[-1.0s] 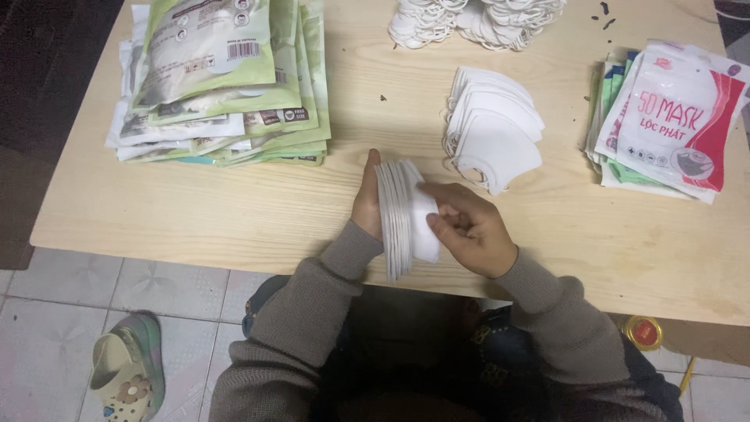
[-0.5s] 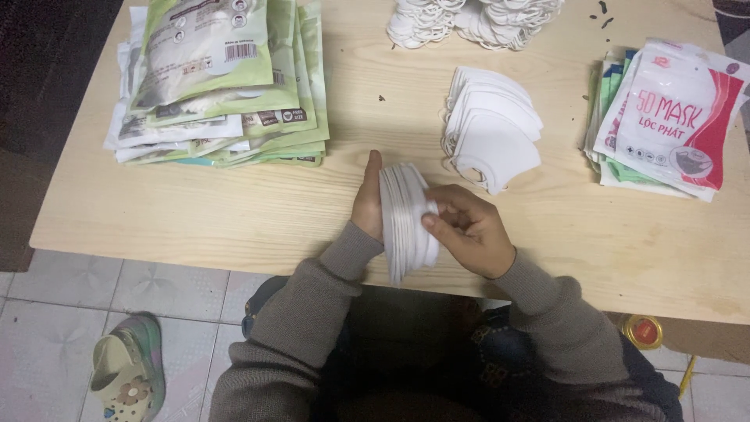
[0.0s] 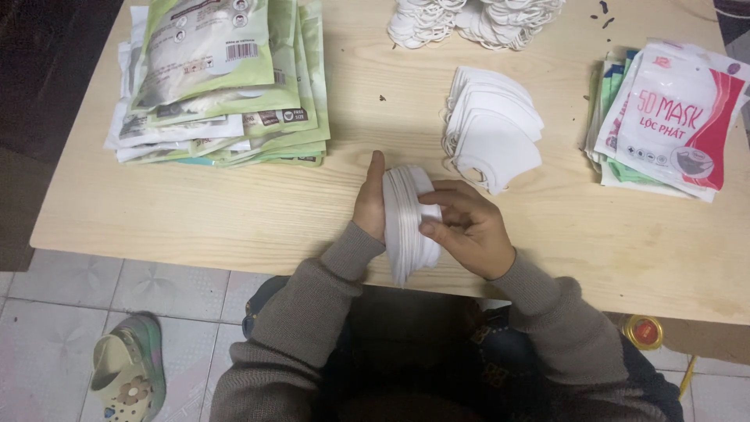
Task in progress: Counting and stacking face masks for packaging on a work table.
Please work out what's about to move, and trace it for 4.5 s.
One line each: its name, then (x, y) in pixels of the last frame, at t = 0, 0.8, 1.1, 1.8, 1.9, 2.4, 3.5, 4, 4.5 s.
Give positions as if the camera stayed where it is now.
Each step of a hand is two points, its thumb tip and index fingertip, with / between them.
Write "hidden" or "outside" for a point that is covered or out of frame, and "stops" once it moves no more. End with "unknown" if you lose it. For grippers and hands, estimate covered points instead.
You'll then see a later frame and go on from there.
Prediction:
stack of white face masks: (409, 222) (411, 219) (412, 220) (412, 221) (412, 221) (413, 222) (431, 176) (447, 186) (412, 170)
left hand: (382, 154)/(418, 166) (382, 153)/(410, 165) (379, 157)/(403, 168) (382, 150)/(405, 164) (380, 151)/(403, 161) (381, 155)/(402, 165) (418, 162)/(393, 148) (445, 208)/(437, 176) (431, 198)/(406, 169)
right hand: (422, 224)/(421, 198) (430, 210)/(425, 180) (421, 224)/(421, 197) (424, 223)/(422, 196) (428, 215)/(423, 187) (429, 221)/(422, 193) (463, 183)/(481, 145) (450, 212)/(467, 163) (580, 162)/(577, 145)

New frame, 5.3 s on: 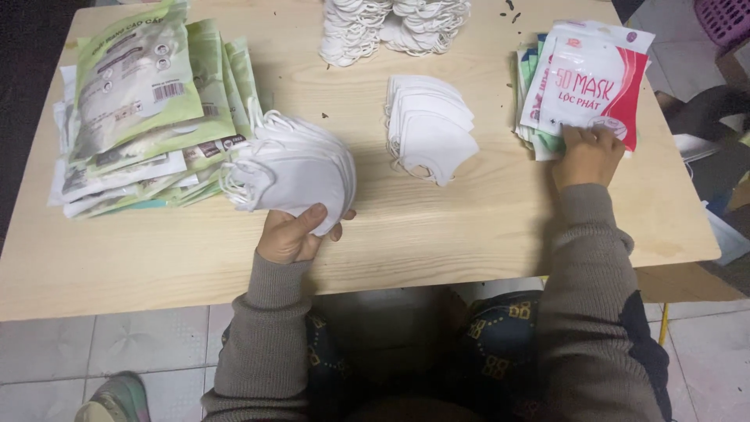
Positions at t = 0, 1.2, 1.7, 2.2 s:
stack of white face masks: (295, 171) (383, 203) (478, 181) (491, 179)
red and white 5D mask bag: (593, 86) (388, 255) (374, 231) (361, 230)
left hand: (324, 208)/(328, 177) (381, 231)/(382, 220) (444, 248)/(410, 196) (405, 248)/(404, 203)
right hand: (571, 160)/(567, 140) (426, 180)/(395, 177) (477, 191)/(480, 159) (495, 190)/(493, 163)

